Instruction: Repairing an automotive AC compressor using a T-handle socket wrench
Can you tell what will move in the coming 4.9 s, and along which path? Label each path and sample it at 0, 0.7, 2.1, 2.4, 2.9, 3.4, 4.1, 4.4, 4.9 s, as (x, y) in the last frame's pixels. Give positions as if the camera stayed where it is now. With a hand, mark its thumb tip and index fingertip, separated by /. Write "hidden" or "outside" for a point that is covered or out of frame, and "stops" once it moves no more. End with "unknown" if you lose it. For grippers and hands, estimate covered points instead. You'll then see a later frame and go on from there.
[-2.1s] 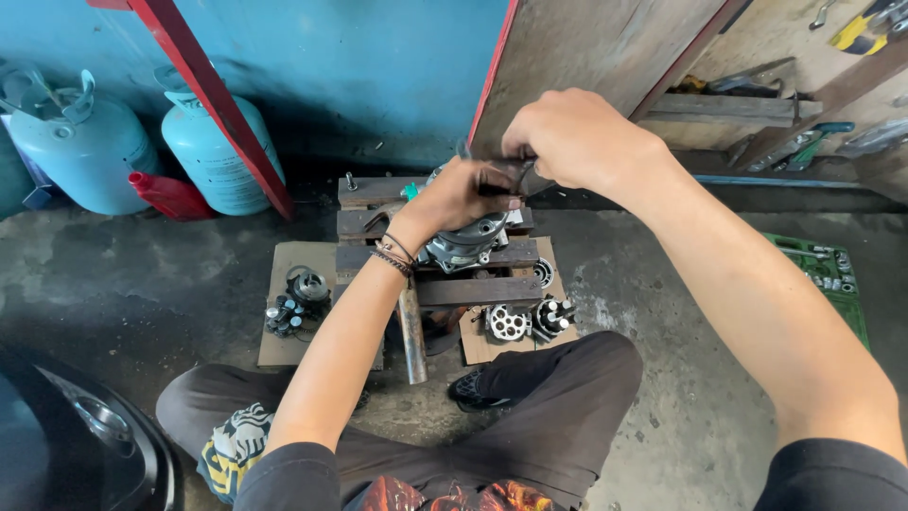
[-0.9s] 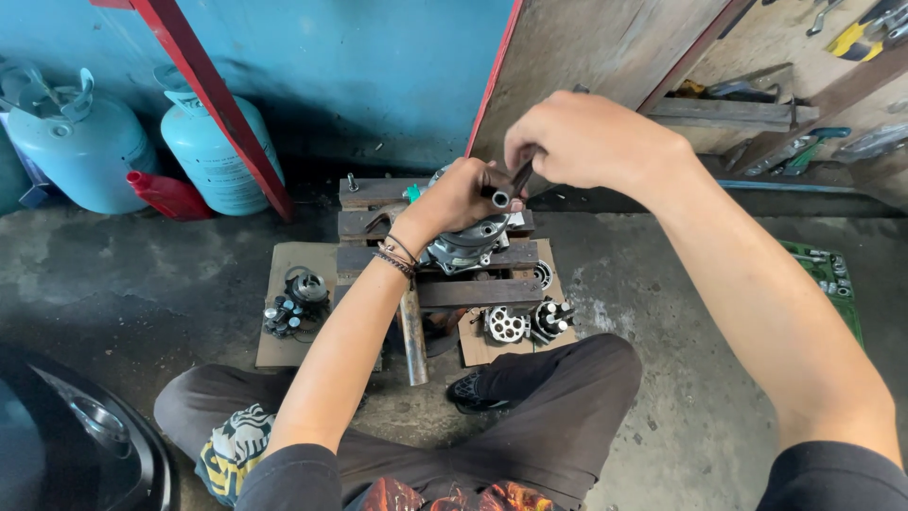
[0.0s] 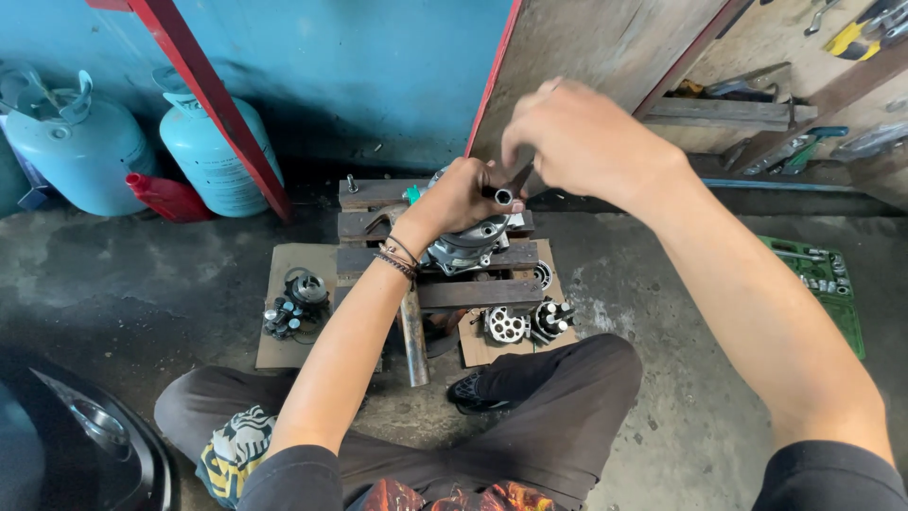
left hand: (517, 212)/(510, 202) (502, 208)/(514, 187) (521, 211)/(523, 198) (524, 211)/(517, 200) (522, 210)/(516, 203) (512, 206)/(518, 192) (521, 214)/(523, 192) (510, 211)/(517, 188) (524, 211)/(527, 194)
right hand: (556, 152)/(515, 161) (547, 171)/(526, 179) (523, 177)/(565, 175) (550, 175)/(521, 176) (504, 160)/(572, 188) (536, 169)/(527, 184) (546, 174)/(533, 188) (541, 129)/(554, 120) (550, 167)/(536, 185)

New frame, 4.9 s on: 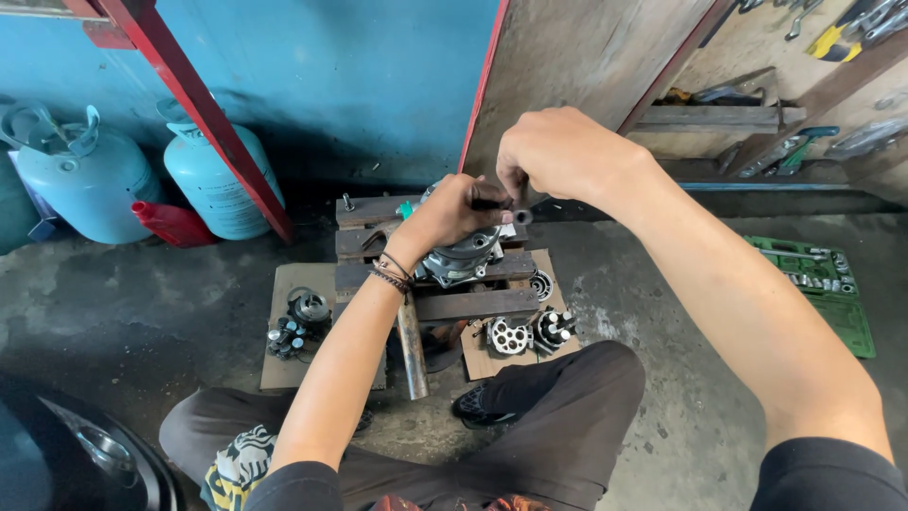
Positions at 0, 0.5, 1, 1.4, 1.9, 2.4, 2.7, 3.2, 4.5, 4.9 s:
left hand: (509, 220)/(511, 203) (506, 222)/(509, 201) (506, 218)/(505, 211) (509, 223)/(506, 212) (509, 223)/(499, 212) (505, 226)/(503, 204) (505, 224)/(493, 225) (504, 226)/(504, 207) (509, 225)/(504, 215) (509, 223)/(491, 223)
right hand: (530, 177)/(518, 195) (505, 177)/(544, 177) (524, 150)/(498, 153) (504, 189)/(537, 188) (515, 156)/(504, 153) (524, 187)/(515, 168) (511, 172)/(498, 182) (505, 188)/(537, 181) (538, 155)/(496, 156) (498, 175)/(551, 160)

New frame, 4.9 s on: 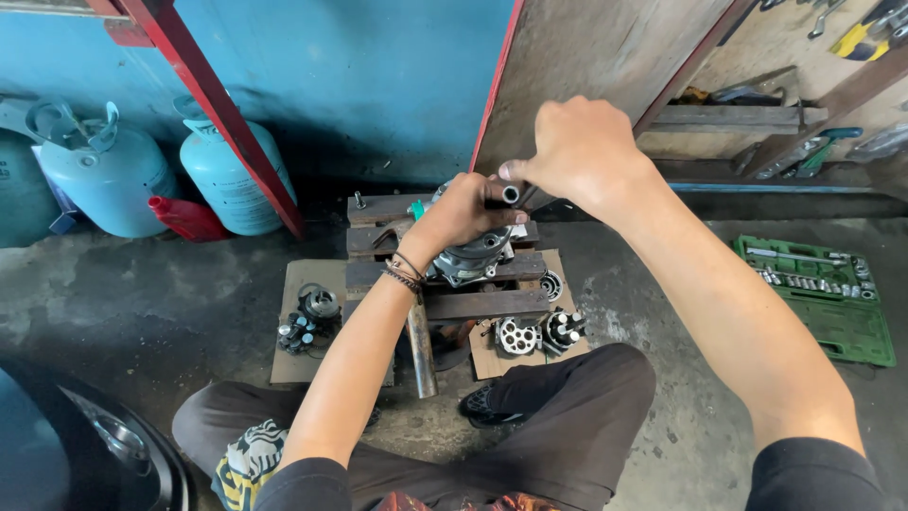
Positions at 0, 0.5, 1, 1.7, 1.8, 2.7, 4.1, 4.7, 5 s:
three-way metal socket wrench: (538, 173) (530, 168) (533, 167) (530, 165) (529, 167) (530, 167) (574, 103) (576, 276) (560, 316)
steel bolt: hidden hidden hidden hidden hidden hidden (434, 147) (311, 248) (324, 251)
left hand: (522, 222)/(503, 221) (523, 221)/(518, 209) (519, 219)/(509, 217) (520, 218)/(501, 219) (514, 219)/(515, 211) (519, 227)/(518, 202) (428, 131)/(444, 124) (288, 242)/(298, 241) (312, 256)/(316, 242)
right hand: (512, 172)/(566, 158) (532, 182)/(519, 165) (499, 147)/(558, 162) (493, 135)/(559, 134) (480, 156)/(558, 161) (530, 183)/(555, 183) (568, 128)/(559, 104) (569, 281)/(575, 264) (552, 324)/(559, 310)

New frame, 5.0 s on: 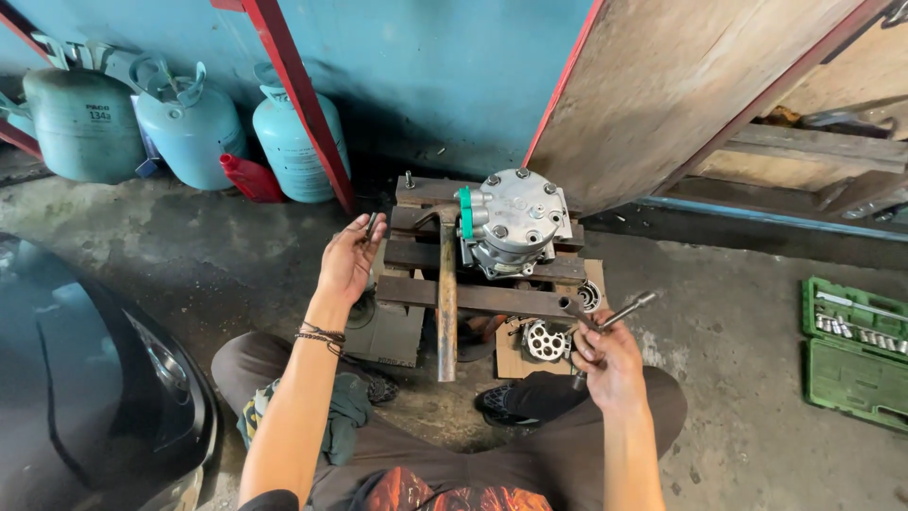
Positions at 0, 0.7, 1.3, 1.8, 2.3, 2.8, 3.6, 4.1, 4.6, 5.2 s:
three-way metal socket wrench: (599, 328) (579, 348) (582, 356) (576, 359) (601, 350) (564, 183) (577, 132) stops
steel bolt: (372, 224) (375, 166) (397, 166) stops
left hand: (361, 229)/(367, 216) (381, 175)/(386, 165) (394, 171)/(398, 161) (399, 178)/(398, 164) (362, 179)/(355, 157) (452, 205)/(489, 177) (501, 180)/(538, 156) (546, 177)/(575, 168) (550, 181)/(580, 174) (559, 183)/(585, 181)
right hand: (588, 335)/(599, 321) (572, 356)/(578, 338) (575, 365)/(581, 347) (568, 367)/(575, 350) (597, 353)/(594, 339) (548, 212)/(565, 211) (565, 134)/(588, 146) (587, 150)/(587, 158) (590, 152)/(590, 160) (587, 149)/(594, 171)

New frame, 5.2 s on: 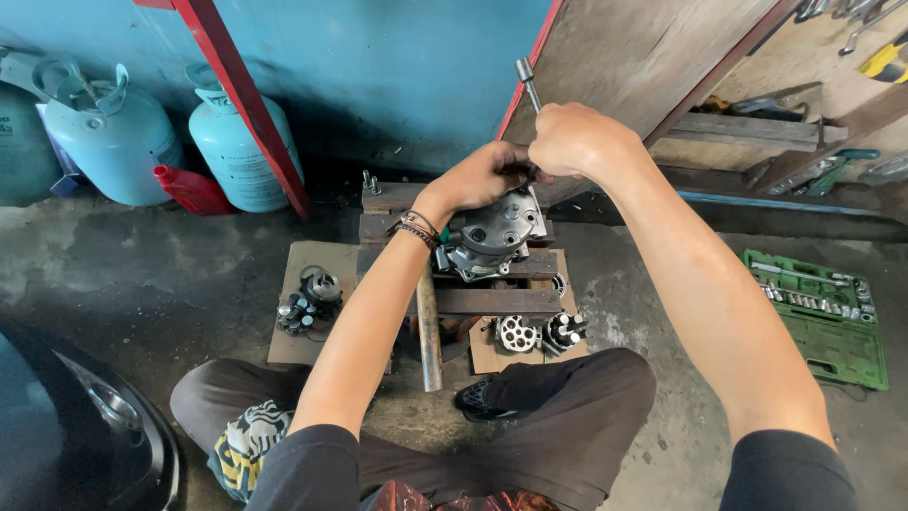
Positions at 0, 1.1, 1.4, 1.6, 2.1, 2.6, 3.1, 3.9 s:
three-way metal socket wrench: (543, 128) (541, 139) (541, 141) (545, 143) (541, 145) (538, 150) (548, 176) (535, 144)
left hand: (524, 184)/(549, 181) (525, 192)/(534, 190) (525, 191)/(535, 188) (511, 192)/(519, 185) (508, 203)/(514, 195) (511, 208)/(502, 207) (506, 223)/(500, 221) (520, 201)/(519, 195)
right hand: (551, 150)/(558, 170) (533, 155)/(547, 142) (545, 141)/(579, 122) (531, 158)/(564, 137) (521, 147)/(543, 154) (527, 156)/(537, 151) (514, 176)/(544, 179) (522, 178)/(539, 164)

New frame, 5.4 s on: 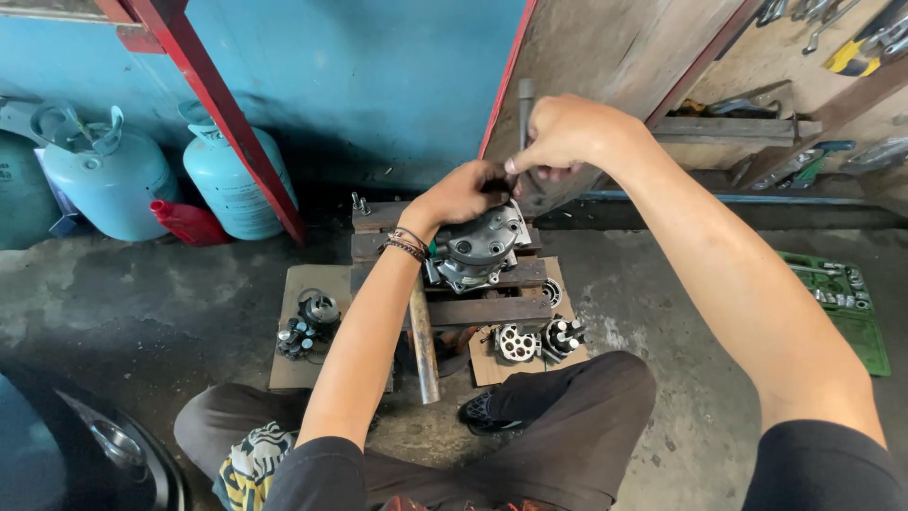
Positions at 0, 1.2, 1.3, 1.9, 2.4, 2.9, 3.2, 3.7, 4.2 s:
right hand: (517, 172)/(545, 173) (531, 158)/(520, 164) (536, 150)/(508, 157) (535, 150)/(518, 153) (488, 132)/(555, 115) (530, 151)/(513, 156) (492, 136)/(559, 130) (531, 146)/(508, 155) (519, 171)/(538, 161)

